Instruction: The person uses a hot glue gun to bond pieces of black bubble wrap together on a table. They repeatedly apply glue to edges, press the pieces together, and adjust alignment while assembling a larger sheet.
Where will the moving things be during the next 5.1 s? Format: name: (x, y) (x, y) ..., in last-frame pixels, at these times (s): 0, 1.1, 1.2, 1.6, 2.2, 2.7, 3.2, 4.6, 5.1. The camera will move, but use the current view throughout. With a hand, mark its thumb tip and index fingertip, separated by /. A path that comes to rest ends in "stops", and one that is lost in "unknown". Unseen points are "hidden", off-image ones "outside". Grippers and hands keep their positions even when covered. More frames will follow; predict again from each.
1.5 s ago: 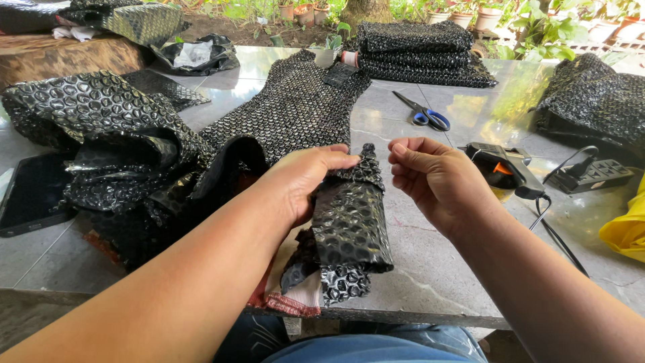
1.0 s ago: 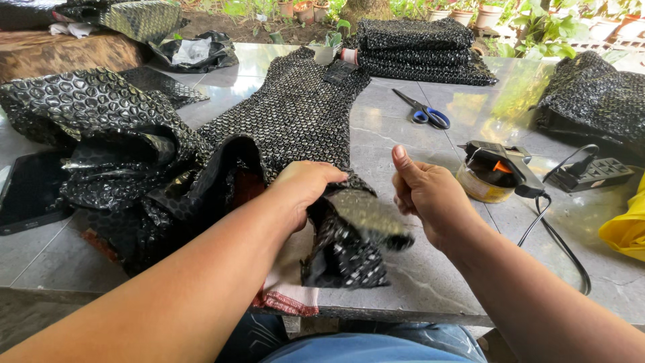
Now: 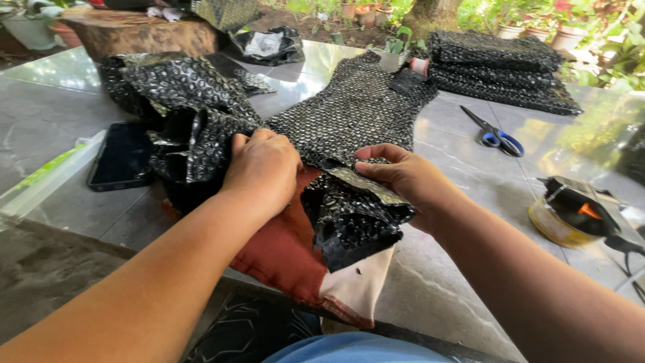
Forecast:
ruffled black bubble wrap sheet: (277, 136) (249, 141) (249, 139) (241, 129) (254, 135) (288, 151) (251, 155) (282, 131) (283, 131)
left hand: (291, 169)/(296, 171) (302, 196)/(299, 179) (299, 196)/(298, 182) (309, 163)/(312, 155) (323, 180)/(325, 175) (293, 112)/(286, 113) (356, 181)/(358, 178) (380, 163)/(380, 154) (340, 199)/(333, 135)
right hand: (362, 165)/(358, 156) (314, 173)/(315, 175) (317, 171)/(319, 173) (332, 170)/(315, 164) (322, 173)/(317, 167) (331, 172)/(318, 165) (340, 145)/(339, 161) (331, 195)/(324, 169) (327, 187)/(330, 155)

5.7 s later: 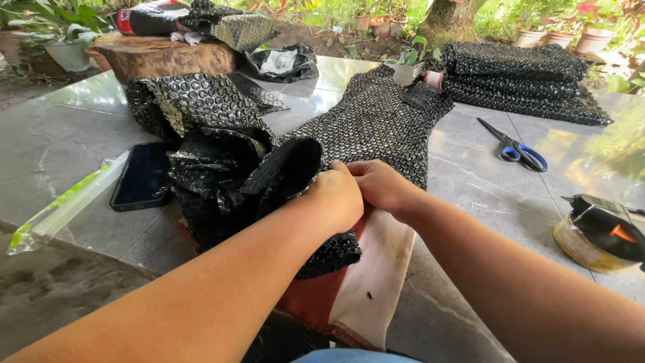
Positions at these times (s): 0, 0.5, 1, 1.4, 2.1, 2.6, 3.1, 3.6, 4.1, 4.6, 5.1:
ruffled black bubble wrap sheet: (287, 154) (286, 153) (287, 152) (287, 154) (288, 156) (288, 154) (281, 160) (317, 206) (293, 152) (309, 166) (312, 170)
left hand: (347, 196)/(328, 159) (344, 189)/(330, 162) (344, 193)/(330, 162) (343, 193)/(329, 163) (345, 201)/(332, 171) (355, 210)/(336, 202) (352, 210)/(335, 199) (349, 93)/(350, 95) (337, 217)/(329, 202) (276, 164)/(294, 167) (315, 102)/(333, 103)
right hand: (339, 178)/(331, 183) (398, 170)/(400, 175) (411, 182)/(414, 180) (408, 177)/(408, 178) (438, 171)/(439, 175) (391, 174)/(385, 171) (356, 189)/(331, 178) (345, 198)/(329, 185) (341, 196)/(325, 183) stops

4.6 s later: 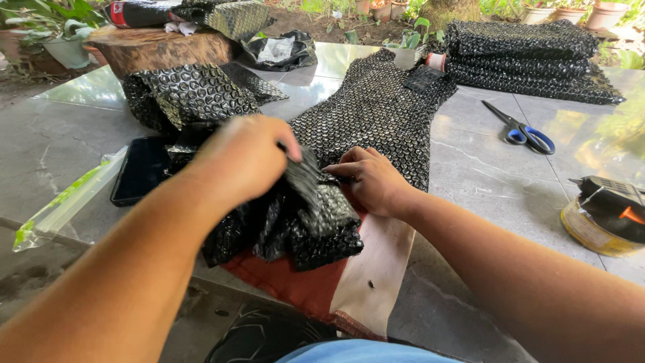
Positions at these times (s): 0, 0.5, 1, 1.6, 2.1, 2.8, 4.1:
ruffled black bubble wrap sheet: (307, 156) (312, 161) (280, 147) (297, 149) (298, 153) (271, 138) (277, 127)
left hand: (272, 155)/(291, 158) (308, 89)/(327, 90) (328, 206)/(302, 189) (284, 164)/(288, 148) (287, 148)/(291, 141) (299, 183)/(310, 181) (289, 153)/(283, 155)
right hand: (344, 185)/(327, 171) (340, 184)/(324, 172) (346, 170)/(332, 154) (318, 176)/(329, 183) (315, 175)/(323, 176) (328, 167)/(311, 157) (317, 172)/(315, 165)

